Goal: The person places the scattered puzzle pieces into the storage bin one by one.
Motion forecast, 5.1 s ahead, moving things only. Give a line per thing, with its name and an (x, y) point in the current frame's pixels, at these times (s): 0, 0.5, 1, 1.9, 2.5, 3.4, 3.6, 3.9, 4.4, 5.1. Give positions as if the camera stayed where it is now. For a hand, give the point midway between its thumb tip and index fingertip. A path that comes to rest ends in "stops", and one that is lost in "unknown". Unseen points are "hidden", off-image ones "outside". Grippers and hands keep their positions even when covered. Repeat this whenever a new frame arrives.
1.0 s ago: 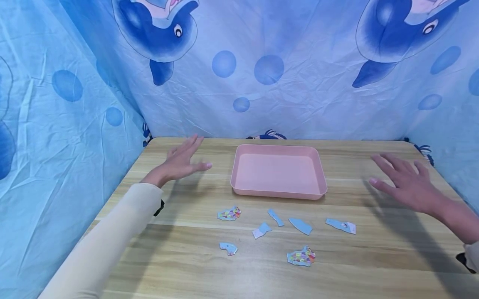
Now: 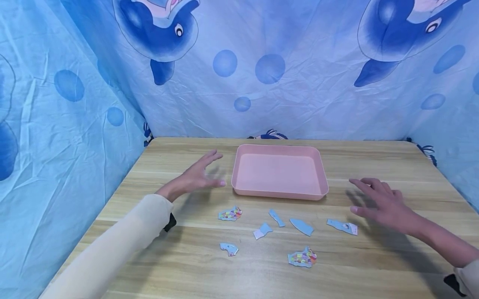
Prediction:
long blue puzzle piece with pink end and dark mark: (343, 226) (343, 226) (343, 226) (343, 226) (342, 224) (345, 208) (343, 199) (331, 182) (313, 169) (287, 153)
left hand: (219, 169) (225, 177) (232, 182) stops
right hand: (350, 194) (344, 207) (340, 215) (341, 224) (344, 227) (346, 214) (345, 205) (333, 186) (314, 172) (287, 156)

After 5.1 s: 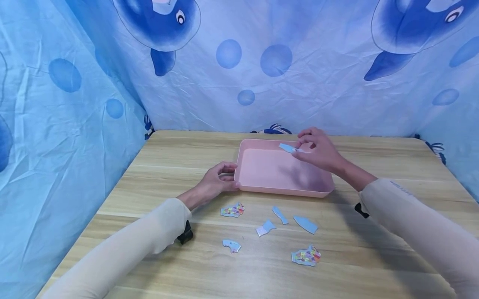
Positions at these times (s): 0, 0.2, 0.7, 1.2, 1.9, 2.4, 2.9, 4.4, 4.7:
long blue puzzle piece with pink end and dark mark: (293, 149) (281, 147) (266, 145) (262, 150) (259, 158) (259, 157) (259, 157) stops
right hand: (292, 152) (280, 149) (266, 146) (262, 152) (260, 158) (261, 158) (257, 153) (278, 182) (287, 191)

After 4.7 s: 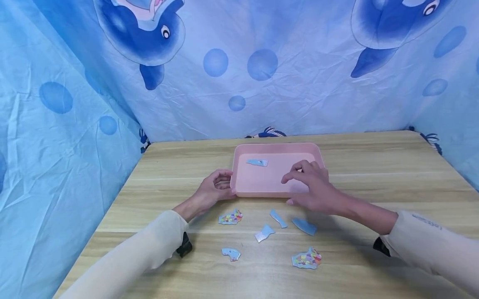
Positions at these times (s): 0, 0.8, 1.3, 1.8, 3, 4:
wide tapered plain blue puzzle piece: (305, 227) (305, 227) (305, 227) (305, 227) (307, 233) (295, 173)
right hand: (282, 194) (293, 217) (298, 229) (300, 231) (303, 237) (289, 176)

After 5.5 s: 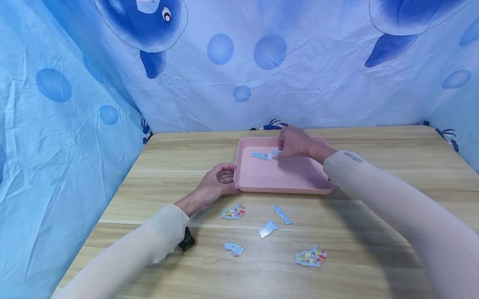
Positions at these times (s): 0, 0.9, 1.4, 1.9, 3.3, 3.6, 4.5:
right hand: (277, 154) (278, 156) (278, 156) (262, 153) (268, 196) (267, 213) (261, 231)

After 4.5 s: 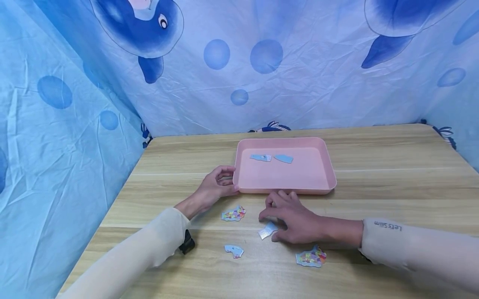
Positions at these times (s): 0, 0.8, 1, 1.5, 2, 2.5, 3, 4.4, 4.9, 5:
short blue puzzle piece with pale pink end: (268, 231) (268, 230) (268, 231) (268, 234) (268, 227) (271, 181) (284, 154) (294, 153) stops
right hand: (261, 233) (265, 235) (265, 235) (267, 239) (266, 232) (270, 185) (283, 157) (296, 155) stops

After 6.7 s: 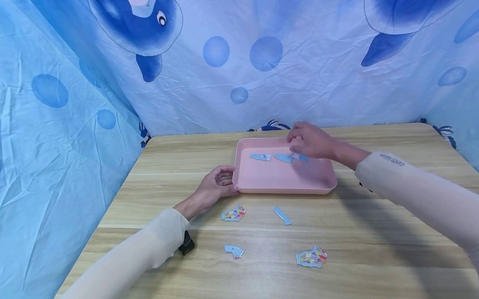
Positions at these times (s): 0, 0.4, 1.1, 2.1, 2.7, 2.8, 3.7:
right hand: (286, 146) (281, 156) (279, 188) (287, 220) (276, 218) (276, 219) (280, 224)

